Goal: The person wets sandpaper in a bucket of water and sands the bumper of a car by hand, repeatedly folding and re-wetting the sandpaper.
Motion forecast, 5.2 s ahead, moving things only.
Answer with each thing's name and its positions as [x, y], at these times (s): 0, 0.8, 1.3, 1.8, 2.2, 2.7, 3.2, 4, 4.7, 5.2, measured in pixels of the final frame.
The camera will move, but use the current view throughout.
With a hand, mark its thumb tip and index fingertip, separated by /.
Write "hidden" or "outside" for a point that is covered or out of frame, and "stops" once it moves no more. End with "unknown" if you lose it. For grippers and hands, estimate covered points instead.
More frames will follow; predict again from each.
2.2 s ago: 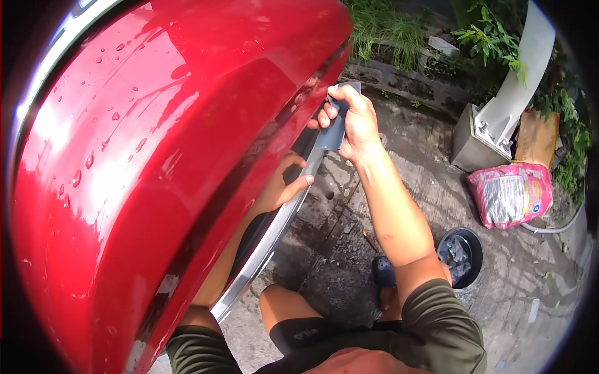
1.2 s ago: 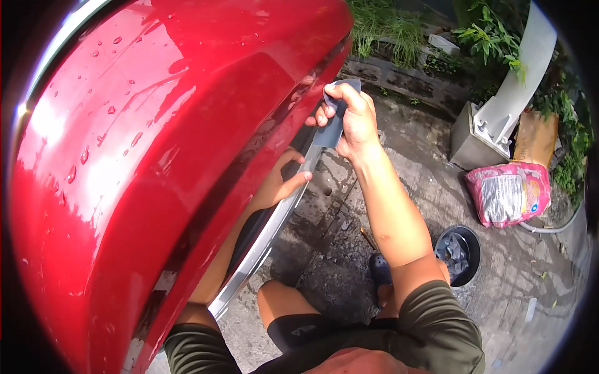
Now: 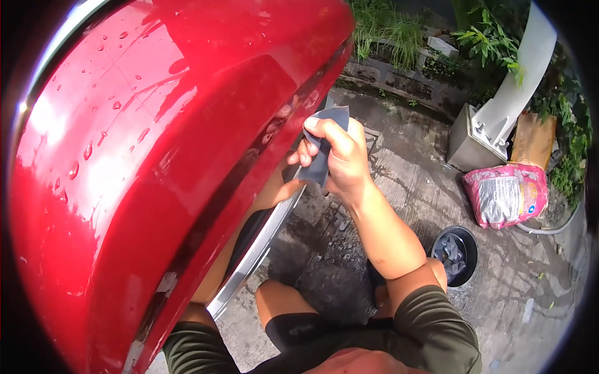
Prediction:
dark gray sandpaper piece: [322, 147] [328, 141] [324, 148] [310, 166] [313, 161] [328, 131] [313, 162] [326, 135] [298, 193] [426, 180]
left hand: [310, 183]/[302, 157] [307, 180]/[301, 158] [305, 180]/[298, 157] [307, 187]/[292, 166] [301, 185]/[285, 168] [307, 184]/[296, 165] [305, 185]/[297, 169] [306, 181]/[300, 163] [292, 179]/[282, 166] [295, 180]/[292, 165]
right hand: [313, 119]/[309, 130] [321, 108]/[319, 120] [316, 118]/[313, 131] [300, 136]/[299, 154] [292, 146]/[294, 160] [322, 104]/[319, 118] [301, 135]/[302, 151] [320, 106]/[317, 117] [273, 175]/[279, 177] [427, 170]/[423, 170]

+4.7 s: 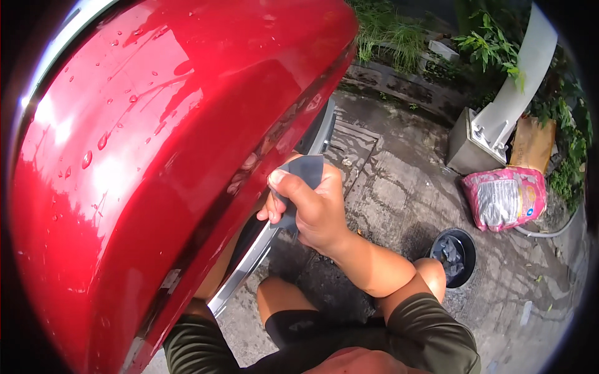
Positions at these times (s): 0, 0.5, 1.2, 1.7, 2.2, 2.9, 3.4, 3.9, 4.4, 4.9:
dark gray sandpaper piece: [297, 192] [424, 182] [437, 256] [387, 110] [360, 201] [345, 206] [341, 192] [376, 163] [348, 137] [349, 176]
left hand: [291, 179]/[282, 166] [294, 181]/[292, 166] [301, 213]/[304, 195] [327, 179]/[303, 112] [325, 188]/[338, 161] [291, 213]/[279, 177] [326, 194]/[322, 190] [314, 162]/[307, 155] [323, 151]/[320, 146] [339, 162]/[343, 150]
right hand: [274, 175]/[279, 177] [424, 173]/[420, 172] [441, 244]/[438, 243] [381, 97]/[369, 94] [366, 208]/[362, 202] [350, 208]/[349, 197] [355, 194]/[356, 189] [364, 158]/[359, 150] [327, 139]/[329, 122] [354, 165]/[352, 157]

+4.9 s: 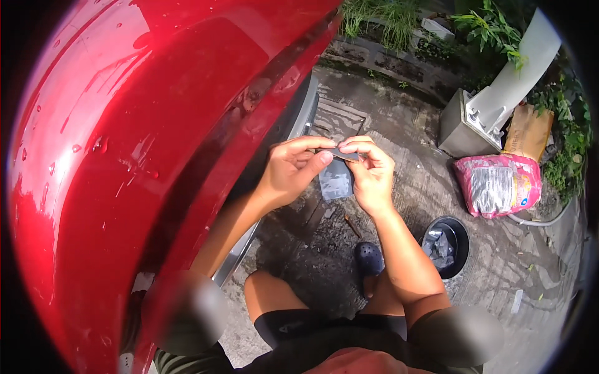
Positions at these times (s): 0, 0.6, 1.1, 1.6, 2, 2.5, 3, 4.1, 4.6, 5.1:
dark gray sandpaper piece: [338, 172] [340, 167] [334, 161] [318, 156] [305, 140] [301, 138] [288, 152] [335, 161] [339, 155] [331, 161]
left hand: [326, 157]/[331, 142] [327, 157]/[326, 146] [325, 158]/[321, 140] [312, 153]/[307, 144] unknown
right hand: [344, 158]/[341, 150] [345, 151]/[343, 142] [335, 153]/[331, 139] [321, 148]/[320, 147] [298, 119]/[283, 128] [288, 110]/[282, 128] [275, 129]/[274, 142] [329, 159]/[326, 146] [364, 137]/[336, 134] [331, 153]/[330, 139]

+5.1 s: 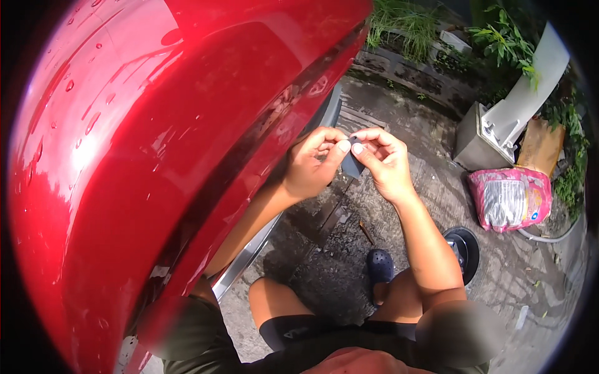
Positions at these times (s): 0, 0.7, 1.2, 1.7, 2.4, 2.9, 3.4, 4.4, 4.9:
dark gray sandpaper piece: [353, 158] [342, 141] [327, 142] [307, 163] [271, 212] [325, 142] [358, 93] [345, 93] [347, 94]
left hand: [347, 148]/[344, 142] [319, 123]/[314, 116] [311, 122]/[303, 116] [313, 130]/[305, 122] [348, 149]/[339, 139] [345, 154]/[337, 144] [348, 154]/[340, 142] [343, 152]/[338, 135] [343, 154]/[337, 139]
right hand: [354, 150]/[353, 138] [343, 123]/[334, 118] [321, 116]/[310, 121] [304, 135]/[298, 139] [250, 205]/[251, 209] [316, 117]/[311, 128] [350, 74]/[345, 79] [346, 71]/[338, 81] [344, 71]/[337, 80]

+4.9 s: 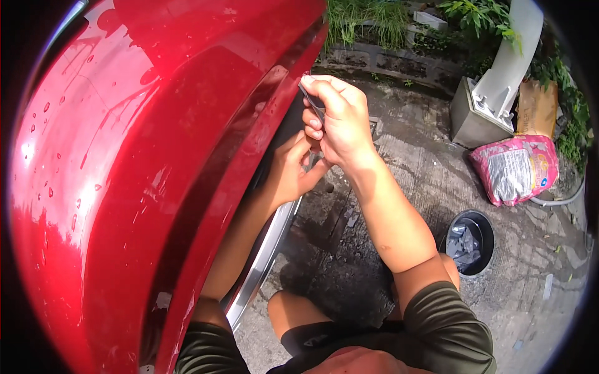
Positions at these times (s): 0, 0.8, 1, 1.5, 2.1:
dark gray sandpaper piece: [314, 103] [314, 103] [311, 103] [307, 106] [302, 112]

